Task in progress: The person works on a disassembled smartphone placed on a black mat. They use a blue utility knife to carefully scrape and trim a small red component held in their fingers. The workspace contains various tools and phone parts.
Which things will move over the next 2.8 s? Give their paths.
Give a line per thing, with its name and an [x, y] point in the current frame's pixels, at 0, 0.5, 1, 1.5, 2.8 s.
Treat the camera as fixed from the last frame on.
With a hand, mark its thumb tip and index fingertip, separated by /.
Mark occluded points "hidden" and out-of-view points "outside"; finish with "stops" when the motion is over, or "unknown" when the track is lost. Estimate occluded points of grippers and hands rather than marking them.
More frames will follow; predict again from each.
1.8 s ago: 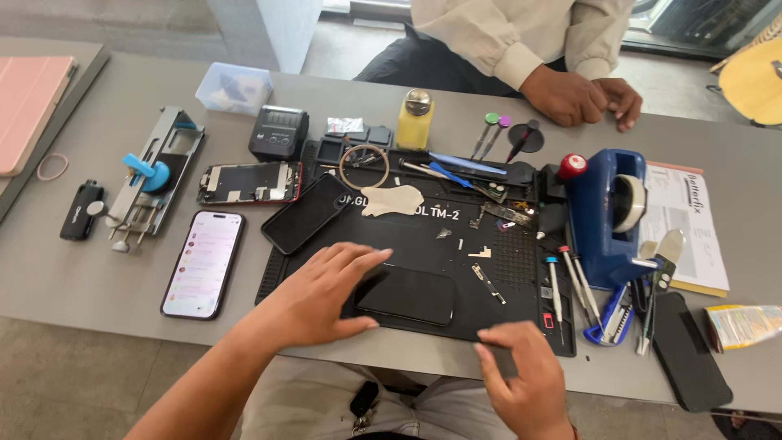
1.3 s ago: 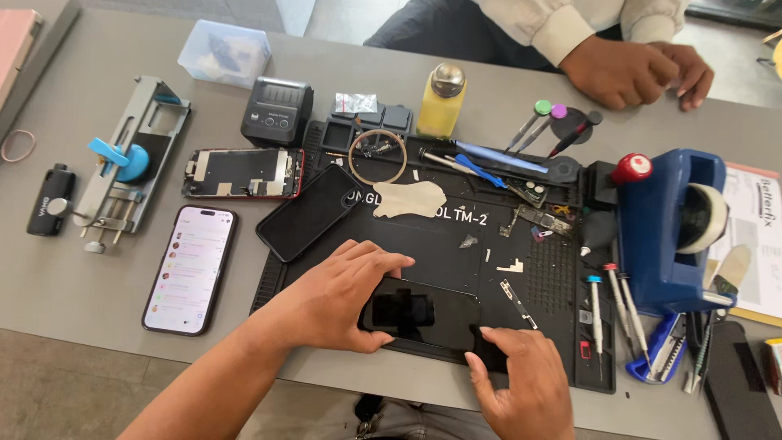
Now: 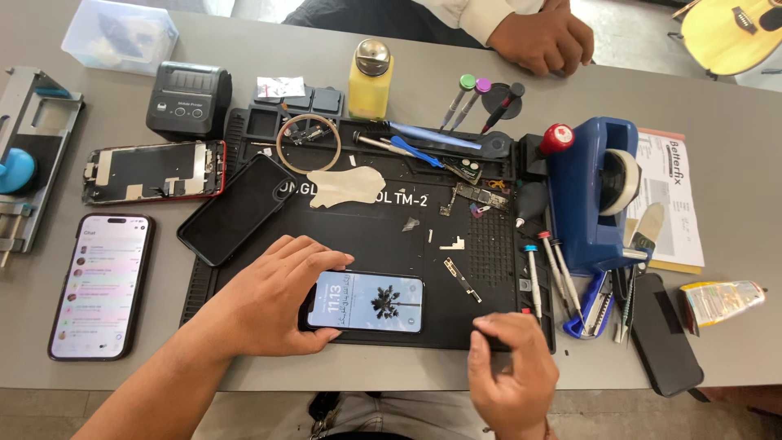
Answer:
left hand: [333, 330]/[346, 263] [334, 327]/[346, 263] [335, 327]/[348, 263] [340, 317]/[340, 258] [328, 288]/[338, 250]
right hand: [480, 333]/[481, 325] [494, 312]/[502, 292] [499, 307]/[496, 305] [495, 306]/[499, 302] [439, 247]/[436, 228]

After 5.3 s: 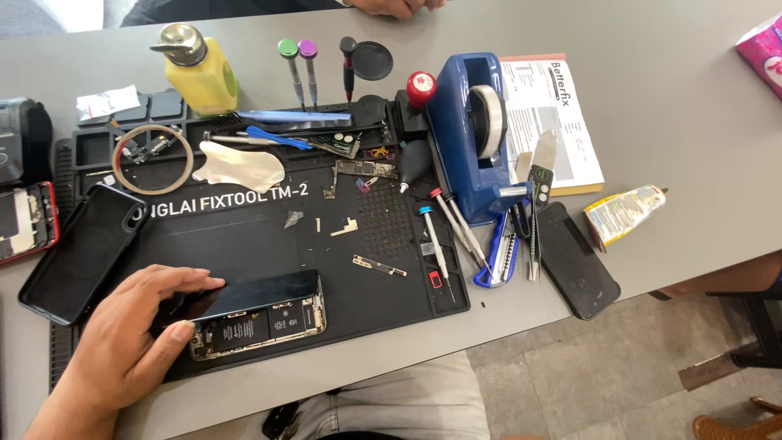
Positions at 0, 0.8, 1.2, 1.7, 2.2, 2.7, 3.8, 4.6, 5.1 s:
right hand: [225, 399]/[221, 397] [445, 199]/[432, 200] [449, 199]/[428, 199] [454, 212]/[434, 211] [475, 274]/[473, 267] [462, 247]/[461, 238] [436, 245]/[424, 254] [446, 240]/[434, 242] [451, 201]/[449, 194]

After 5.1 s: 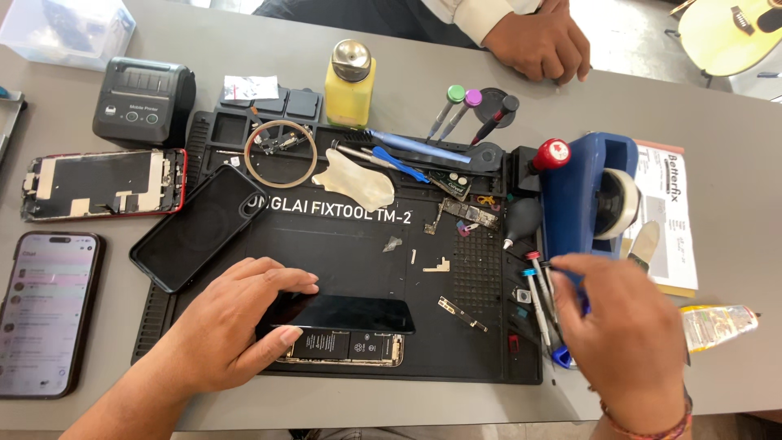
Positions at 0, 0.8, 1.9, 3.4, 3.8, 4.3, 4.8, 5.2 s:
small red strip: hidden hidden hidden hidden hidden hidden [410, 369] [384, 402]
bright blue plastic pry tool: [401, 165] [401, 165] [401, 165] [389, 157] [380, 148] [389, 172] stops
long pale blue spudger: [419, 148] [419, 148] [419, 148] [403, 140] [394, 135] [419, 143] stops
left hand: [295, 327]/[309, 288] [295, 326]/[310, 287] [293, 324]/[308, 283] [291, 328]/[304, 287] [290, 329]/[303, 288] [302, 369]/[307, 309] [309, 381]/[303, 317] [375, 427]/[377, 405]
right hand: [560, 273]/[559, 265] [495, 198]/[488, 173] [501, 196]/[489, 181] [436, 170]/[434, 183] [426, 164]/[423, 170] [461, 259]/[464, 272] [408, 377]/[425, 371] [389, 394]/[408, 405]

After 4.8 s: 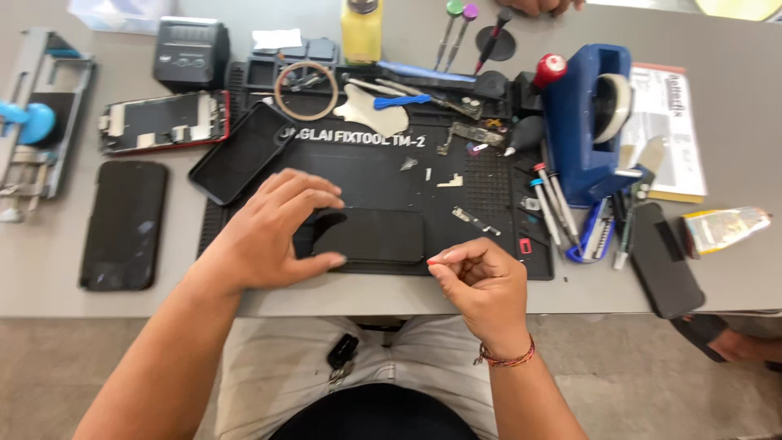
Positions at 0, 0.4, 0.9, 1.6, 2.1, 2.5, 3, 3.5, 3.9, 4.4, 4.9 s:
small red strip: [434, 260] [412, 278] [407, 287] [408, 291] [409, 294] [411, 293] [383, 310] [388, 328] [413, 336] [414, 314] [415, 295]
left hand: [347, 261]/[339, 208] [405, 289]/[406, 274] [406, 284]/[399, 281] [406, 289]/[401, 285] [409, 293]/[401, 288] [409, 295]/[406, 293] [392, 312]/[381, 315] [394, 317]/[387, 335] [415, 348]/[409, 341] [398, 329]/[388, 328] [390, 304]/[387, 306]
right hand: [433, 267]/[447, 261] [417, 281]/[433, 286] [414, 288]/[429, 292] [415, 293]/[433, 293] [416, 292]/[433, 296] [421, 291]/[430, 299] [626, 298]/[620, 295] [462, 339]/[460, 328] [414, 342]/[413, 340] [436, 292]/[431, 291] [417, 296]/[419, 294]

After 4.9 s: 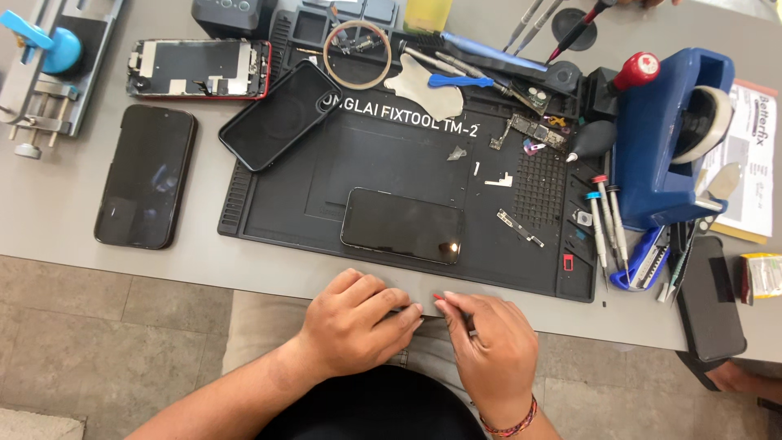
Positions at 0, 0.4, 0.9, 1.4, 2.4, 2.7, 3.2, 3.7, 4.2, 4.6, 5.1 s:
blue utility knife: [643, 260] [643, 260] [643, 260] [643, 260] [660, 255] [687, 245] outside [627, 396] [445, 369] stops
left hand: [417, 310]/[412, 311] [419, 310]/[427, 301] [420, 308]/[438, 298] [431, 321]/[444, 298] [427, 315]/[444, 297] [426, 316]/[444, 298] [432, 321]/[448, 302] [425, 329]/[430, 312] [448, 372]/[458, 343] [446, 388]/[460, 333] [426, 347]/[435, 330]
right hand: [442, 301]/[444, 300] [440, 311]/[442, 313] [453, 321]/[446, 321] [509, 319]/[501, 318] [627, 267]/[681, 265] [665, 281]/[703, 265] outside [626, 423]/[647, 413] [439, 401]/[431, 369] [446, 382]/[442, 402] [451, 394]/[430, 374]

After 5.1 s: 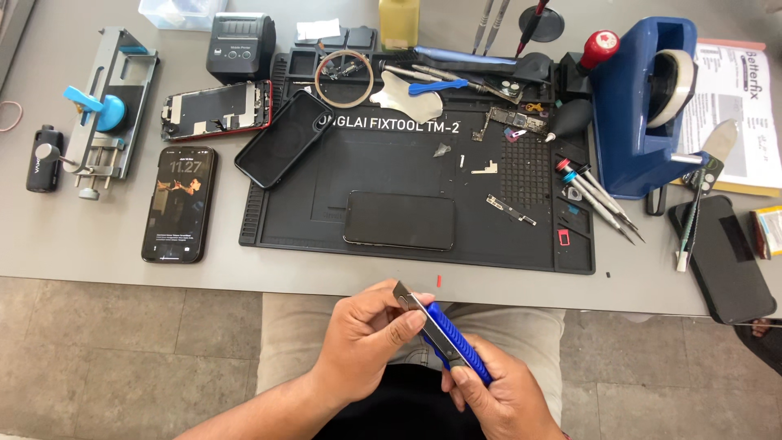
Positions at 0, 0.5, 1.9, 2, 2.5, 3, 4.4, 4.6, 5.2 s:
blue utility knife: [450, 339] [457, 339] [467, 324] [466, 322] [462, 321] [460, 322] [460, 319] [460, 320] [469, 327]
left hand: [421, 318]/[430, 303] [427, 323]/[434, 309] [437, 280]/[436, 272] [437, 278]/[438, 271] stops
right hand: [456, 365]/[438, 353] [462, 366]/[451, 344] [445, 345]/[457, 310] [445, 345]/[455, 309] [441, 345]/[447, 311] [439, 342]/[444, 311] [441, 344]/[445, 311] [442, 345]/[446, 312] [445, 352]/[463, 321]

